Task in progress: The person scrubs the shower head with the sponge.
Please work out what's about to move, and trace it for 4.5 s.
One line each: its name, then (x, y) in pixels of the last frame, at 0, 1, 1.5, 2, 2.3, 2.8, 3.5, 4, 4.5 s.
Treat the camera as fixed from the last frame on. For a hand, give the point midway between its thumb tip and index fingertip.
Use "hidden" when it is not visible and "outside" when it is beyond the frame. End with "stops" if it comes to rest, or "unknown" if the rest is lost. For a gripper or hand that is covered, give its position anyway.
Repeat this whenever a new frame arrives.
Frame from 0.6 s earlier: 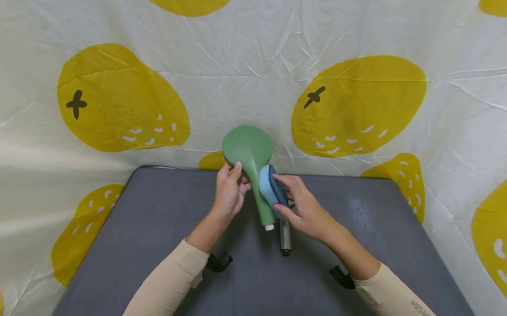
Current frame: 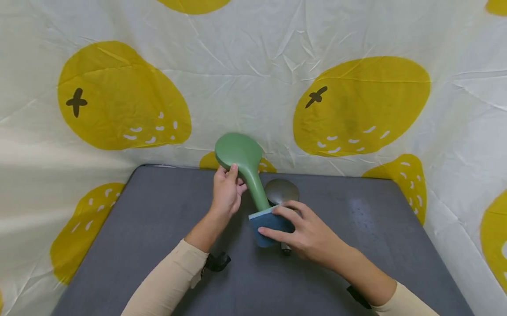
green shower head: (246, 168) (248, 170) (240, 178) (235, 194) (236, 203) (236, 205) stops
blue sponge: (269, 226) (259, 231) (286, 210) (309, 201) (320, 198) (329, 193) (330, 186) (327, 190) (328, 194)
left hand: (240, 159) (244, 166) (239, 175) (235, 189) (235, 195) (232, 198) (227, 197) (223, 194) (220, 188)
right hand: (275, 234) (266, 238) (289, 219) (313, 208) (323, 204) (335, 199) (336, 188) (336, 190) (336, 193)

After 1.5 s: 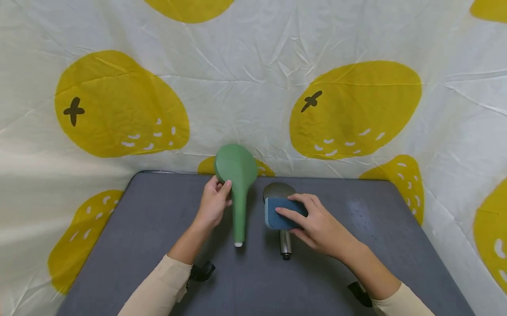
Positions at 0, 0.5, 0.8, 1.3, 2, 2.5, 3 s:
green shower head: (238, 182) (233, 198) (234, 207) (234, 209) stops
blue sponge: (284, 213) (307, 203) (318, 200) (327, 195) (327, 188) (325, 192) (326, 196)
left hand: (236, 179) (233, 193) (233, 199) (231, 202) (226, 201) (221, 199) (218, 193)
right hand: (287, 222) (310, 211) (320, 206) (332, 201) (333, 190) (333, 192) (334, 195)

